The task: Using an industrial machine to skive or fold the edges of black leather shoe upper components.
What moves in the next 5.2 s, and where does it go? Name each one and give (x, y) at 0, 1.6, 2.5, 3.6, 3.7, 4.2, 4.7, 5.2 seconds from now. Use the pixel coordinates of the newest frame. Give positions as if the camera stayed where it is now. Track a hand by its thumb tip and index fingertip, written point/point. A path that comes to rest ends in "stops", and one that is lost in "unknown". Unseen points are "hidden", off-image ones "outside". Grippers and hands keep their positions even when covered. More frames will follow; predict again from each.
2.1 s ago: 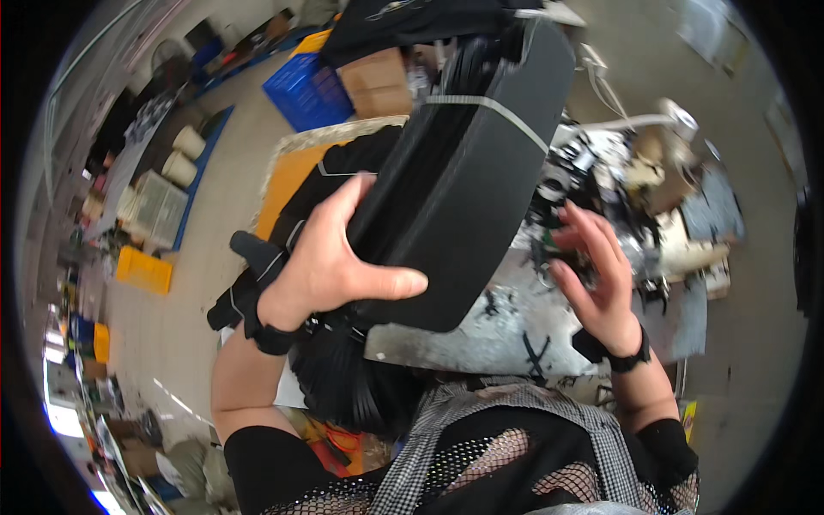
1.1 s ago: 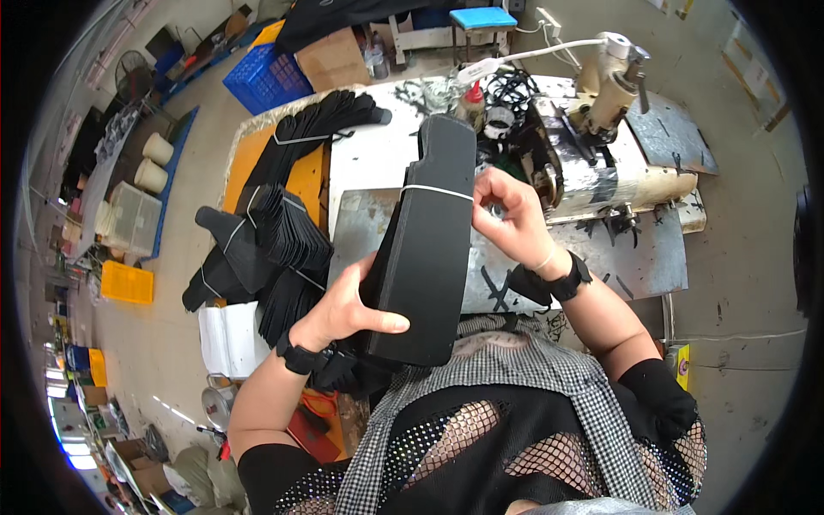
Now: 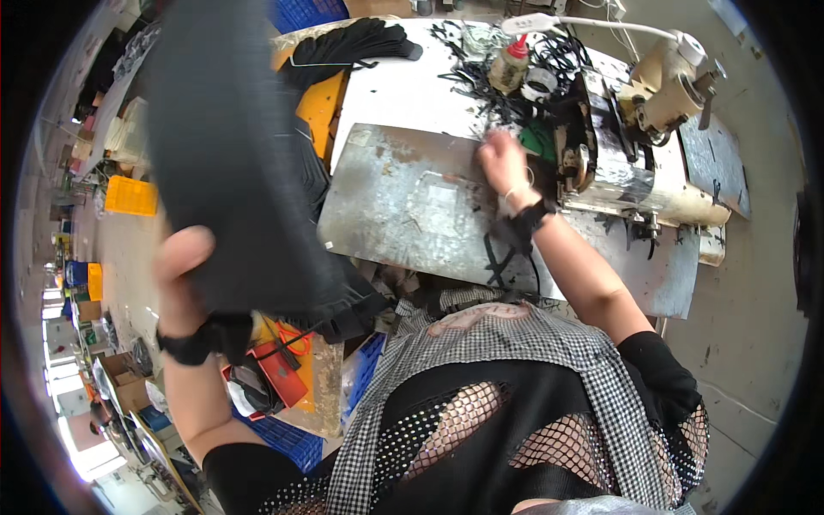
stack of black leather pieces: (232, 167) (435, 137) (486, 231) (444, 236) (435, 235) (440, 236) (447, 179) (455, 175)
stack of black leather pieces: (303, 219) (477, 183) (472, 205) (444, 207) (435, 206) (441, 206) (447, 204) (448, 204)
left hand: (175, 242)/(198, 179) (493, 237)/(486, 193) (446, 245)/(467, 190) (390, 254)/(379, 186) (405, 254)/(375, 180) (392, 251)/(391, 197) (389, 213)/(385, 170) (398, 196)/(413, 140)
right hand: (482, 148)/(487, 133) (464, 240)/(475, 134) (560, 272)/(592, 219) (498, 261)/(514, 196) (484, 256)/(507, 189) (497, 253)/(493, 192) (500, 221)/(489, 181) (537, 211)/(548, 189)

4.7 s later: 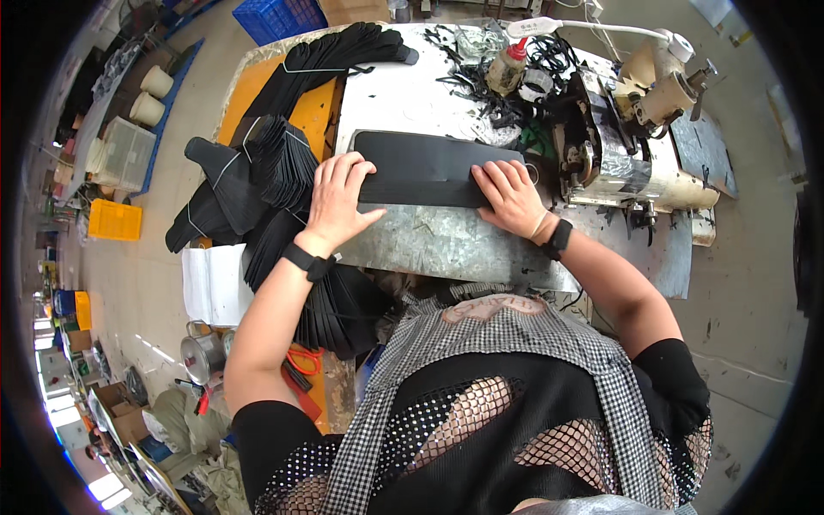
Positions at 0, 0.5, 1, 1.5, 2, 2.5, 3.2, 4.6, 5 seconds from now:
stack of black leather pieces: (431, 167) (438, 164) (443, 164) (541, 212) (636, 244) (628, 273) (623, 268) (669, 249) (624, 248)
stack of black leather pieces: (431, 196) (434, 196) (413, 182) stops
left hand: (375, 206)/(370, 161) (384, 188)/(395, 133) (392, 180)/(438, 124) (556, 200)/(536, 97) (641, 236)/(632, 130) (589, 249)/(657, 214) (596, 243)/(646, 227) (647, 219)/(641, 192) (587, 174)/(578, 201)
right hand: (485, 206)/(472, 166) (523, 187)/(531, 166) (450, 201)/(452, 150) (566, 236)/(525, 229) (671, 270)/(635, 253) (662, 203)/(610, 235) (630, 249)/(612, 237) (692, 248)/(664, 232) (652, 226)/(622, 226)

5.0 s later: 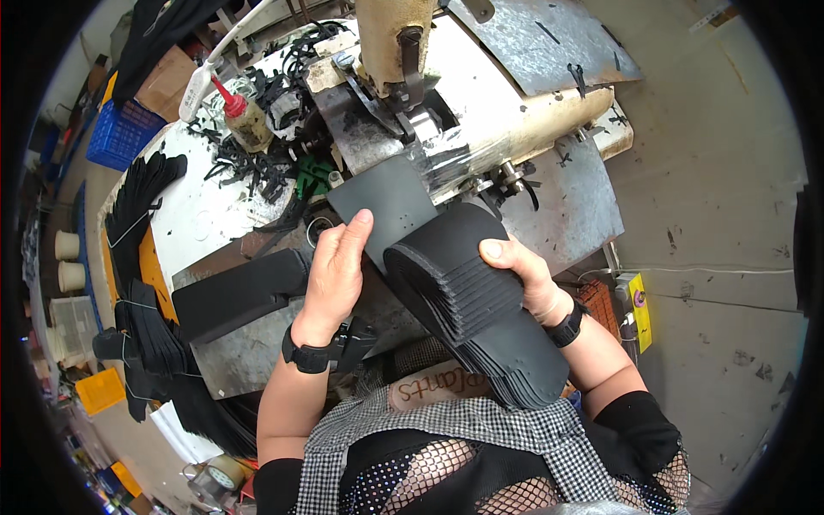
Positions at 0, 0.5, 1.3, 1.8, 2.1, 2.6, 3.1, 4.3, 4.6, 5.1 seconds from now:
stack of black leather pieces: (457, 283) (469, 280) (500, 241) (458, 278) (510, 236) (451, 279) (531, 254) (502, 311) (473, 292) (458, 258)
left hand: (360, 211)/(375, 243) (396, 231)/(411, 190) (389, 191)/(409, 205) (361, 221)/(378, 224) (399, 191)/(422, 200) (363, 233)/(369, 213) (438, 209)/(452, 199) (458, 294)/(451, 216) (392, 256)/(441, 231) (363, 193)/(386, 204)
right hand: (483, 238)/(441, 254) (497, 234)/(449, 239) (532, 198)/(487, 209) (485, 234)/(448, 252) (540, 186)/(500, 200) (471, 247)/(444, 253) (570, 250)/(541, 233) (525, 308)/(499, 294) (489, 298)/(469, 279) (482, 221)/(451, 216)

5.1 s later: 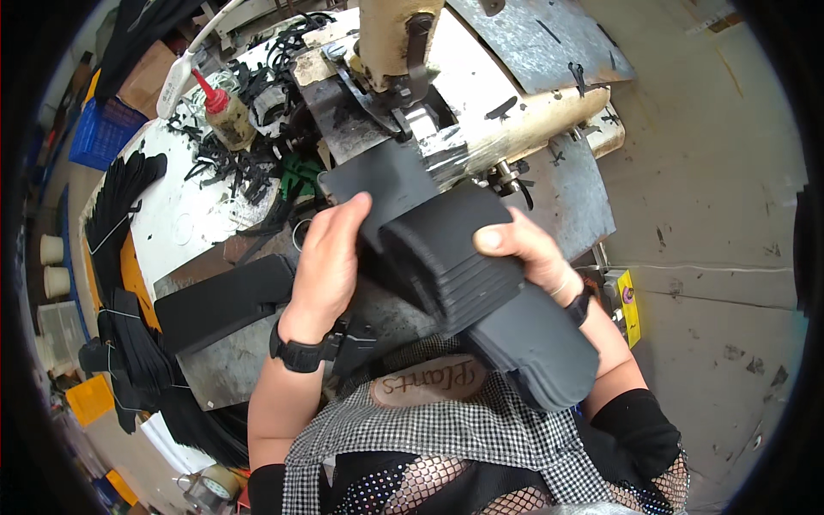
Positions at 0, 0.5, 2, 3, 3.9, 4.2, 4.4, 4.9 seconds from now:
stack of black leather pieces: (457, 264) (460, 290) (532, 238) (486, 307) (496, 302) (489, 313) (486, 309) (443, 268)
left hand: (355, 195)/(378, 206) (380, 236)/(400, 235) (427, 234)/(426, 203) (421, 305)/(449, 242) (469, 279)/(511, 229) (468, 282)/(487, 230) (423, 333)/(447, 212) (342, 200)/(361, 205)
right hand: (485, 226)/(450, 220) (485, 305)/(457, 282) (558, 211)/(519, 191) (514, 323)/(486, 295) (503, 271)/(473, 258) (478, 302)/(453, 270) (472, 330)/(453, 299) (447, 262)/(417, 232)

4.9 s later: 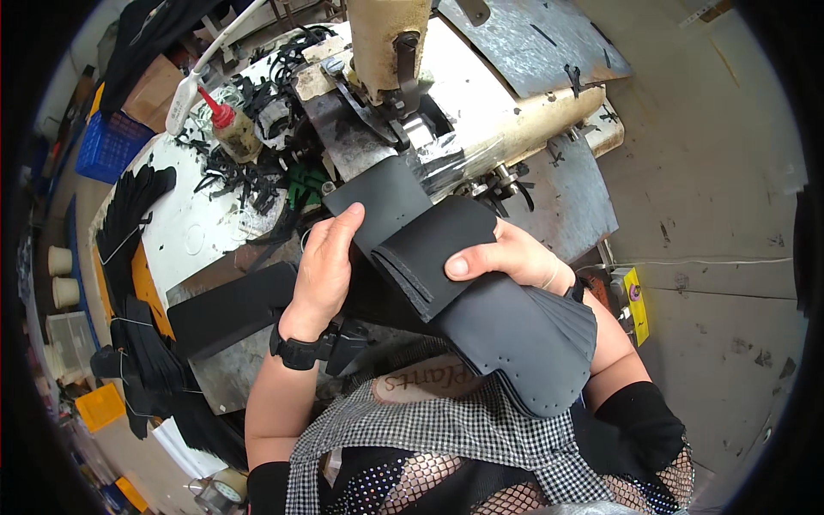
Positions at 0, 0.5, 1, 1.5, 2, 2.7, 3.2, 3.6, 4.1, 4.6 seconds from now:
stack of black leather pieces: (444, 270) (513, 262) (452, 260) (474, 279) (471, 247) (451, 287) (524, 228) (516, 243) (454, 254) (412, 307)
left hand: (346, 208)/(365, 212) (438, 296)/(437, 206) (350, 206)/(371, 211) (445, 344)/(452, 232) (380, 204)/(398, 212) (353, 212)/(367, 222) (360, 200)/(382, 207) (270, 145)/(283, 125) (290, 162)/(282, 151) (381, 324)/(385, 309)
right hand: (445, 264)/(417, 237) (529, 292)/(503, 237) (458, 251)/(435, 238) (498, 333)/(476, 301) (481, 219)/(484, 230) (455, 259)/(467, 281) (525, 197)/(541, 218) (539, 285)/(550, 280) (509, 314)/(521, 298) (477, 306)/(438, 297)

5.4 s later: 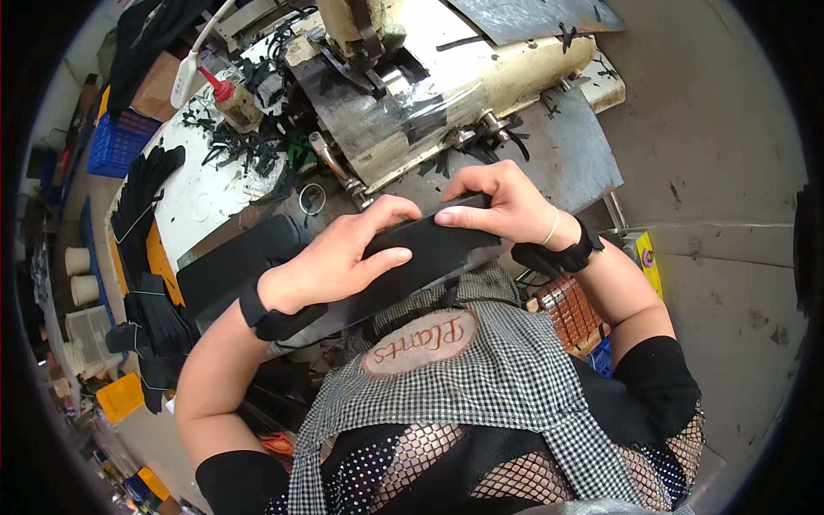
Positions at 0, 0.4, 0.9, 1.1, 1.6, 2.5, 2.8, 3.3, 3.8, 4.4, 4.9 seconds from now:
stack of black leather pieces: (412, 264) (339, 225) (317, 207) (317, 209) (324, 200) (333, 195) (327, 198) (322, 206) (317, 201) (314, 188) (323, 188)
single black leather piece: hidden (338, 167) (299, 151) (305, 162) (454, 78) (516, 8) (514, 6) outside stops
single black leather piece: hidden hidden hidden hidden hidden (329, 163) (321, 167) (317, 175) (400, 124) (516, 14) hidden
single black leather piece: hidden hidden hidden hidden hidden hidden hidden hidden hidden (314, 167) (518, 36)
left hand: (407, 252)/(414, 218) (321, 189)/(319, 200) (303, 165)/(289, 186) (301, 165)/(286, 188) (315, 185)/(321, 167) (302, 180)/(301, 188) (301, 179)/(300, 191) (306, 175)/(305, 189) (322, 150)/(320, 162) (310, 147)/(302, 170) (308, 168)/(317, 166)
right hand: (446, 224)/(452, 205) (450, 151)/(420, 123) (430, 123)/(419, 105) (440, 129)/(420, 105) (547, 57)/(530, 36) (579, 44)/(586, 38) (579, 49)/(583, 44) (552, 61)/(556, 54) (503, 87)/(487, 70) (491, 116)/(481, 67) (588, 43)/(586, 40)

